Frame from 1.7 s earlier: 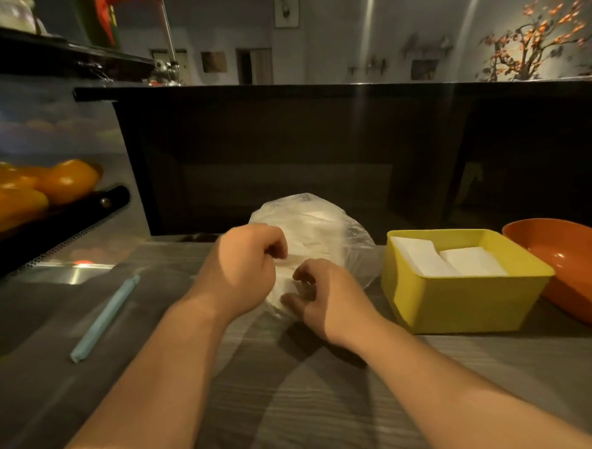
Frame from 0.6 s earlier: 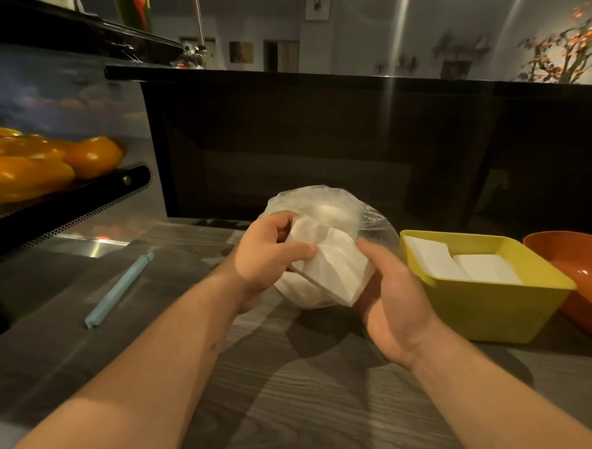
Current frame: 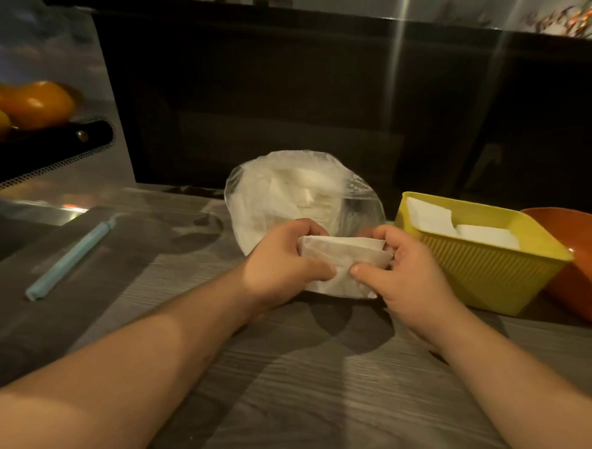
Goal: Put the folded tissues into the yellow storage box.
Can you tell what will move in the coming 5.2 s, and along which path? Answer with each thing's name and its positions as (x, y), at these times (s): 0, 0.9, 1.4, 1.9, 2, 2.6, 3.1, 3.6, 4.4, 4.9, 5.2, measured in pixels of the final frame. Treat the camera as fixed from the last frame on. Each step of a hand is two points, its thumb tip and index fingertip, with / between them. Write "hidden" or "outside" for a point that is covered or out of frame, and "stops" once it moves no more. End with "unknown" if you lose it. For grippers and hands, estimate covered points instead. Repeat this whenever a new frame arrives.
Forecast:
stack of white folded tissues: (343, 265) (346, 274) (343, 273) (347, 274) (346, 275) (347, 277) (343, 279) (390, 215) (257, 206) (262, 213) (256, 212)
left hand: (334, 272)/(332, 249) (325, 278)/(335, 243) (323, 278)/(335, 230) (330, 279)/(338, 231) (326, 275)/(333, 229) (331, 285)/(349, 237) (322, 282)/(339, 239) (345, 202)/(359, 246) (264, 176)/(293, 189) (277, 187)/(287, 193) (268, 188)/(285, 197)
right hand: (345, 268)/(348, 242) (354, 265)/(347, 249) (353, 270)/(356, 234) (353, 273)/(354, 237) (354, 273)/(355, 238) (353, 278)/(351, 241) (350, 276)/(351, 242) (382, 231)/(405, 201) (297, 264)/(288, 243) (301, 268)/(290, 253) (326, 237)/(320, 242)

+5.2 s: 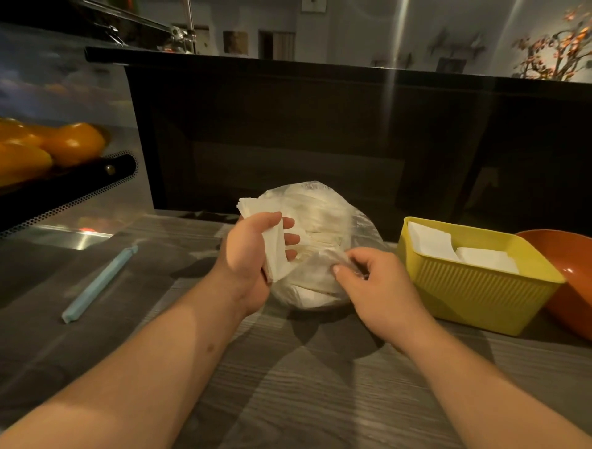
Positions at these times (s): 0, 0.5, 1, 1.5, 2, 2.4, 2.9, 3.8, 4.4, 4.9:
stack of white folded tissues: (268, 238) (297, 258) (302, 263) (298, 258) (275, 238) (273, 239) (277, 237) (321, 306) (385, 313) (390, 311)
left hand: (279, 216)/(294, 223) (305, 226)/(323, 241) (296, 216)/(335, 228) (281, 201)/(328, 224) (275, 201)/(301, 216) (272, 206)/(291, 217) (274, 198)/(304, 210) (343, 299)/(366, 260) (363, 319)/(376, 282) (369, 314)/(380, 268)
right hand: (333, 260)/(327, 265) (385, 225)/(379, 220) (314, 282)/(314, 241) (313, 276)/(308, 264) (299, 294)/(299, 270) (316, 285)/(309, 280) (379, 226)/(373, 223) (327, 278)/(331, 227) (396, 317)/(401, 283) (401, 310)/(402, 285)

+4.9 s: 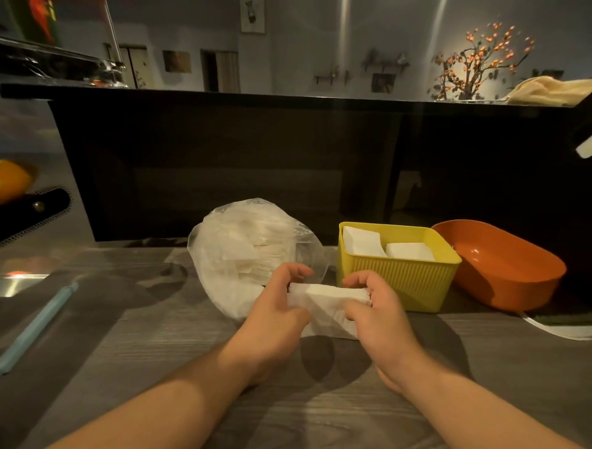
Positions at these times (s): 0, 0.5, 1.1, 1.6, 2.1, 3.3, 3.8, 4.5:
yellow storage box: (398, 267) (398, 267) (398, 267) (398, 267) (395, 299) (386, 310) (384, 308) (381, 279)
clear plastic bag of tissues: (254, 256) (254, 256) (254, 256) (254, 256) (254, 256) (254, 256) (254, 256) (236, 259)
stack of white folded tissues: (329, 309) (330, 310) (358, 342) (457, 290) (451, 241) (391, 281) (383, 280) (390, 255)
left hand: (312, 315)/(316, 272) (307, 317)/(314, 273) (328, 328)/(347, 266) (384, 266)/(380, 245) (385, 309)/(369, 300) (388, 307)/(372, 308) (385, 321)/(370, 305) (265, 261)/(259, 279)
right hand: (340, 306)/(337, 284) (341, 305)/(338, 283) (370, 337)/(354, 303) (462, 311)/(445, 256) (461, 261)/(444, 216) (392, 280)/(365, 266) (393, 295)/(367, 299) (273, 255)/(262, 255)

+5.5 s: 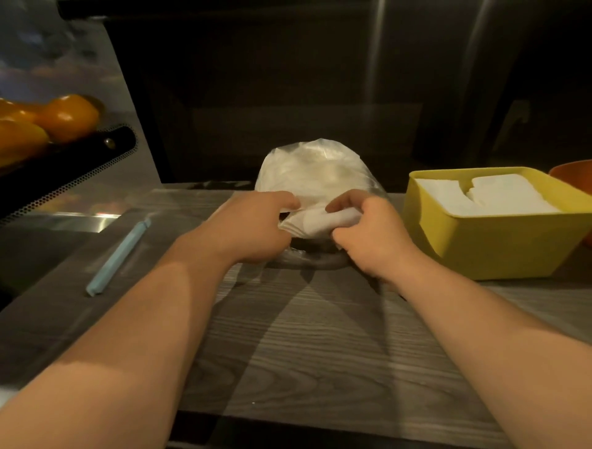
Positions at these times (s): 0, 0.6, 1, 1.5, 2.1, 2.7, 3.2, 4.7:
stack of white folded tissues: (319, 221) (328, 196) (323, 188) (357, 238) (397, 266) (401, 267) (399, 268) (423, 216)
left hand: (287, 229)/(305, 198) (278, 151)/(310, 174) (314, 187)/(293, 147) (335, 231)/(332, 199) (378, 277)/(382, 228) (384, 263)/(377, 225) (368, 221)/(374, 216) (392, 201)/(406, 137)
right hand: (334, 228)/(325, 207) (336, 215)/(342, 179) (330, 201)/(352, 166) (357, 245)/(361, 221) (418, 243)/(421, 233) (432, 229)/(428, 223) (424, 239)/(425, 228) (429, 219)/(418, 155)

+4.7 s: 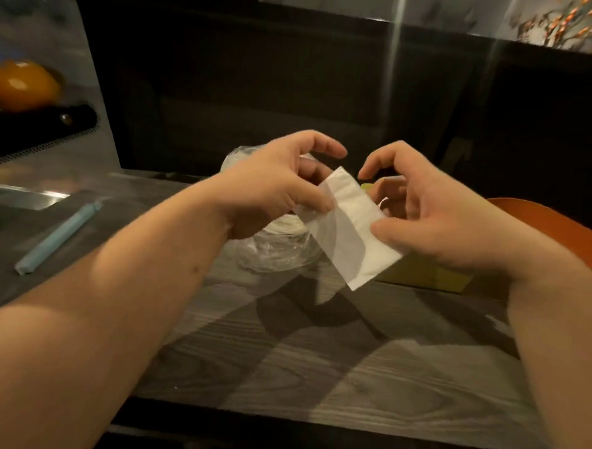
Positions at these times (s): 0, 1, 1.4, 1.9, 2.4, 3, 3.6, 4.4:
yellow storage box: (426, 255) (441, 240) (425, 247) (420, 247) (421, 250) (415, 247) (442, 233) (442, 233)
clear plastic bag of tissues: (276, 213) (276, 213) (276, 213) (276, 213) (276, 213) (276, 213) (276, 213) (264, 205)
stack of white folded tissues: (350, 228) (462, 194) (439, 208) (426, 219) (426, 222) (423, 220) (462, 212) (462, 212)
left hand: (332, 212)/(350, 157) (384, 231)/(384, 222) (401, 258)/(395, 238) (401, 257)/(399, 249) (404, 259)/(401, 247) (402, 256)/(399, 242) (274, 196)/(293, 176) (257, 187)/(255, 186)
right hand: (358, 231)/(353, 175) (481, 202)/(470, 167) (461, 217)/(437, 180) (458, 231)/(429, 198) (445, 215)/(429, 234) (440, 219)/(425, 242) (342, 238)/(334, 249) (334, 248)/(321, 255)

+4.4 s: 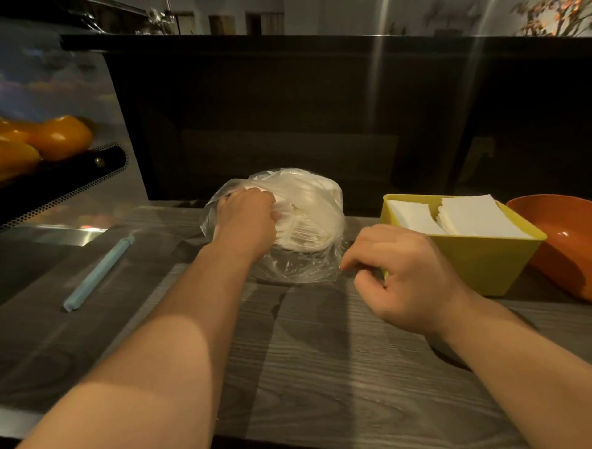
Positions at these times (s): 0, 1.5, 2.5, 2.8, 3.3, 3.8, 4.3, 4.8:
yellow storage box: (461, 245) (461, 245) (461, 245) (461, 245) (461, 245) (461, 245) (461, 245) (474, 244)
stack of white folded tissues: hidden (416, 285) (423, 286) (420, 286) (422, 287) (411, 289) (416, 288) (500, 188)
left hand: (274, 208)/(272, 206) (404, 284)/(399, 260) (399, 296)/(413, 251) (400, 296)/(411, 252) (401, 296)/(418, 255) (391, 283)/(394, 235) (398, 266)/(392, 208) (426, 248)/(429, 214)
right hand: (356, 264)/(343, 272) (409, 282)/(427, 256) (433, 286)/(441, 254) (432, 288)/(439, 253) (455, 259)/(447, 260) (423, 288)/(428, 260) (420, 290)/(406, 267) (512, 201)/(505, 156)

